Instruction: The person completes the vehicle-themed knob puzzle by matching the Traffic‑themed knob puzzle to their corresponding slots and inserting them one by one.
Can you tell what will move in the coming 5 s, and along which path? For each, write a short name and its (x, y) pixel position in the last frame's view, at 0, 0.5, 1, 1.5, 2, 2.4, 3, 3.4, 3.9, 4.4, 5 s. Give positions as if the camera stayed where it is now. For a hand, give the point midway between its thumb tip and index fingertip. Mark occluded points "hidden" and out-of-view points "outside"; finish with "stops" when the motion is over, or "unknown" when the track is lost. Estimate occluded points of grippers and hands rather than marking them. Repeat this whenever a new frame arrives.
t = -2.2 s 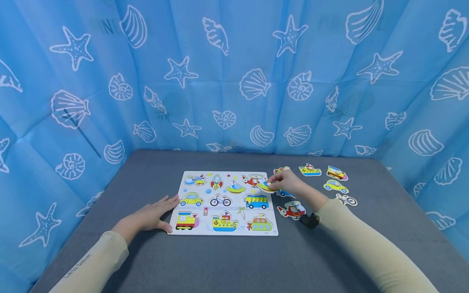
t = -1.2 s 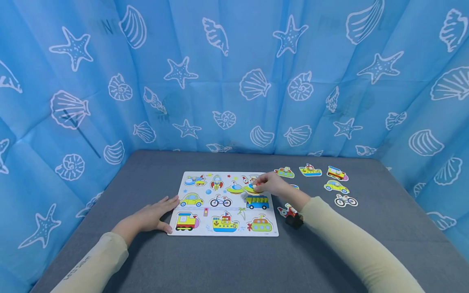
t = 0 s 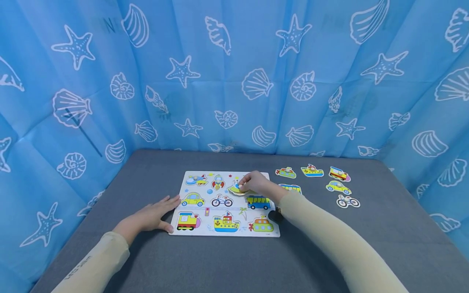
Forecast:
red helicopter puzzle piece: (295, 213) (295, 213) (295, 213) (295, 213) (295, 213) (295, 213) (295, 213) (298, 213) (298, 213) (295, 208) (281, 196)
right hand: (244, 188) (241, 188) (243, 187) (258, 184) (276, 187) (288, 198) (300, 208) (298, 211) (298, 212) (297, 207) (282, 194)

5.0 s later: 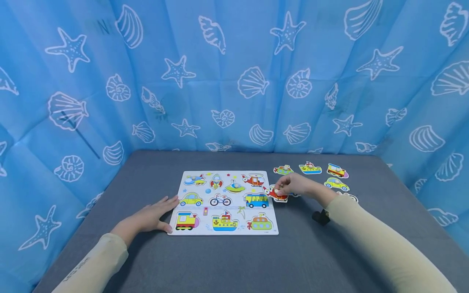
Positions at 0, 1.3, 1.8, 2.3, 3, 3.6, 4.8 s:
red helicopter puzzle piece: (278, 194) (254, 181) stops
right hand: (280, 193) (259, 179) (257, 179) (261, 171) (290, 176) (313, 178) (339, 181)

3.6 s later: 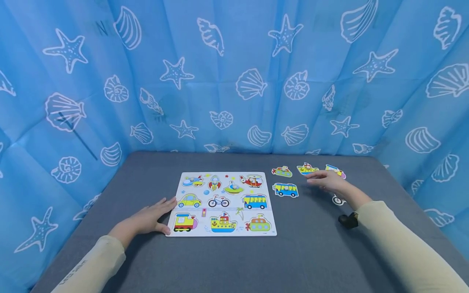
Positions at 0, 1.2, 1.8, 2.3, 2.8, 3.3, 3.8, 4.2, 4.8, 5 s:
yellow car puzzle piece: (334, 186) (334, 186) (333, 185) (328, 182) (321, 185) (312, 188) (300, 191) (290, 191) (274, 192) (270, 192)
right hand: (311, 179) (337, 182) (338, 186) (333, 182) (325, 185) (316, 187) (304, 191) (294, 190) (277, 191) (272, 191)

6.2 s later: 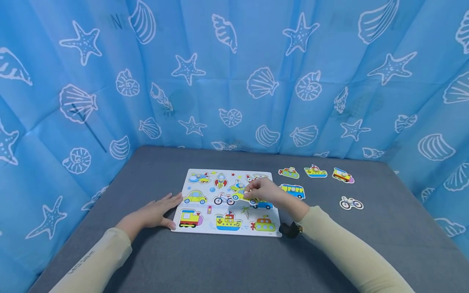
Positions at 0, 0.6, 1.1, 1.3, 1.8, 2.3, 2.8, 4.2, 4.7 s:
yellow car puzzle piece: (244, 195) (232, 198) (221, 198) (216, 198) (205, 199) (198, 198) stops
right hand: (248, 195) (236, 197) (224, 197) (219, 197) (209, 198) (202, 197) (199, 197) (237, 192) (264, 192)

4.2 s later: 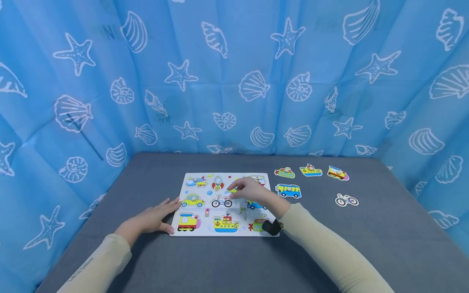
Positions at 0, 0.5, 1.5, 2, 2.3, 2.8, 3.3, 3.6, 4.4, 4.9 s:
right hand: (233, 193) (260, 193) (293, 196) (308, 196) (317, 197) (332, 197) (344, 195) (346, 196) stops

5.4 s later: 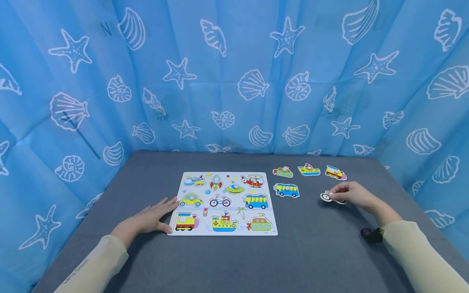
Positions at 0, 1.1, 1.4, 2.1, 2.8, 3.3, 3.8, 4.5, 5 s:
bicycle puzzle piece: (333, 197) (302, 198) (293, 197) (268, 198) (253, 198) (241, 200) (231, 199) (220, 201) (220, 200)
right hand: (333, 196) (302, 197) (294, 196) (270, 198) (253, 198) (243, 200) (233, 199) (222, 201) (221, 200)

